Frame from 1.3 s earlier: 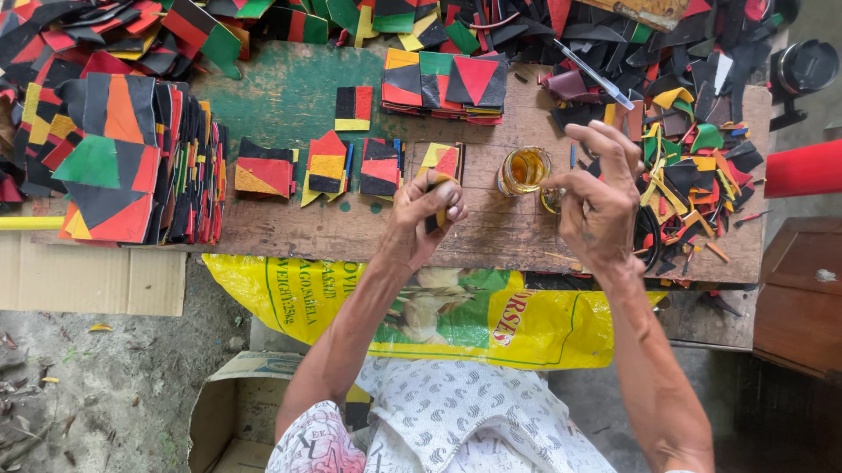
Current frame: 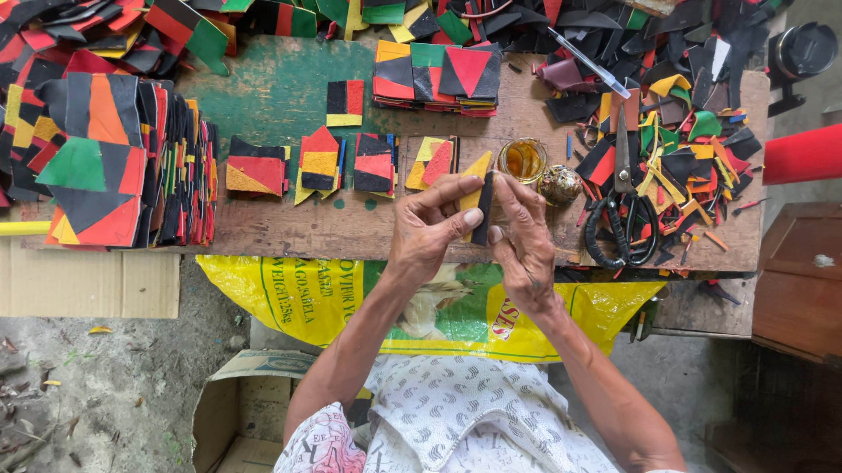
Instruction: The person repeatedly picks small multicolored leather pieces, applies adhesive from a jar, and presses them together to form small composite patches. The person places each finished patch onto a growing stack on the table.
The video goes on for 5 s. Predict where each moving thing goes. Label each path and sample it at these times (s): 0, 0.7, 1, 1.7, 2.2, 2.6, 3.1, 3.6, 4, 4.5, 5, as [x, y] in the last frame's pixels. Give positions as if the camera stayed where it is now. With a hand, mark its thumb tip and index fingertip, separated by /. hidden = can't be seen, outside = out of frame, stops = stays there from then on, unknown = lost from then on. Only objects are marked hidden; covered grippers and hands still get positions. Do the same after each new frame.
yellow and black leather piece: [478, 200] [461, 180] [454, 175] [443, 200] [474, 200] [482, 203] [484, 203] [470, 192] [487, 206] [469, 193] [363, 117]
left hand: [476, 218]/[476, 184] [462, 198]/[457, 162] [457, 192]/[452, 157] [452, 200]/[441, 162] [470, 214]/[471, 182] [479, 221]/[482, 182] [480, 220]/[483, 183] [470, 206]/[467, 168] [482, 222]/[486, 186] [472, 207]/[465, 170] [374, 141]/[360, 112]
right hand: [496, 235]/[496, 183] [500, 241]/[484, 220] [509, 229]/[485, 222] [548, 184]/[530, 180] [504, 221]/[511, 168] [493, 238]/[504, 168] [495, 244]/[502, 178] [503, 243]/[488, 211] [502, 234]/[507, 178] [488, 261]/[489, 204] [504, 246]/[493, 205]

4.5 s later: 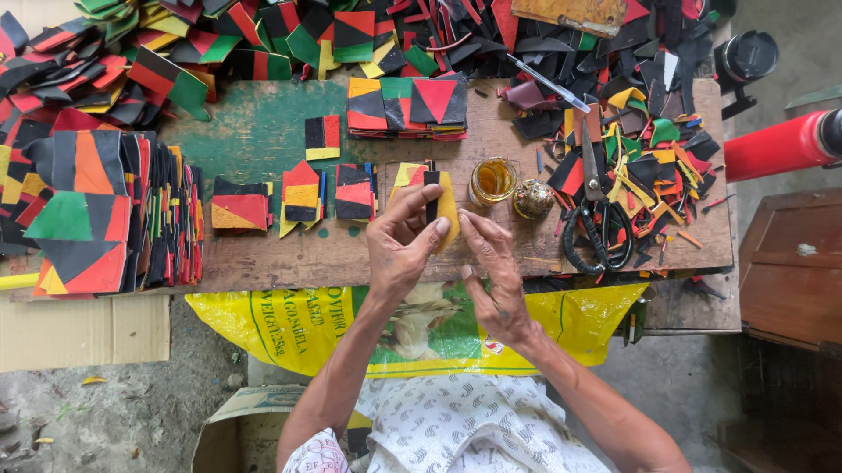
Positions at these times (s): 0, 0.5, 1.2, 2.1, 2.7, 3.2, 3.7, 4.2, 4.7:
yellow and black leather piece: [441, 208] [332, 144] [320, 130] stops
black leather patch with red triangle: [438, 100] [438, 100] [438, 100] [438, 100] [445, 95] [445, 95] [408, 190] [434, 224] [439, 229]
left hand: [447, 221]/[437, 186] [347, 165]/[331, 139] [321, 137]/[321, 113] [348, 113]/[343, 101] [425, 113]/[431, 52] [422, 106]/[425, 61] [389, 179]/[395, 170] [433, 228]/[427, 216] [449, 240]/[450, 208]
right hand: [467, 272]/[462, 217] [481, 256]/[466, 218] [486, 251]/[475, 217] [521, 199]/[492, 181] [527, 197]/[507, 191] [524, 197]/[505, 193] [523, 187]/[505, 188] [486, 223]/[478, 195] [475, 231]/[477, 201]

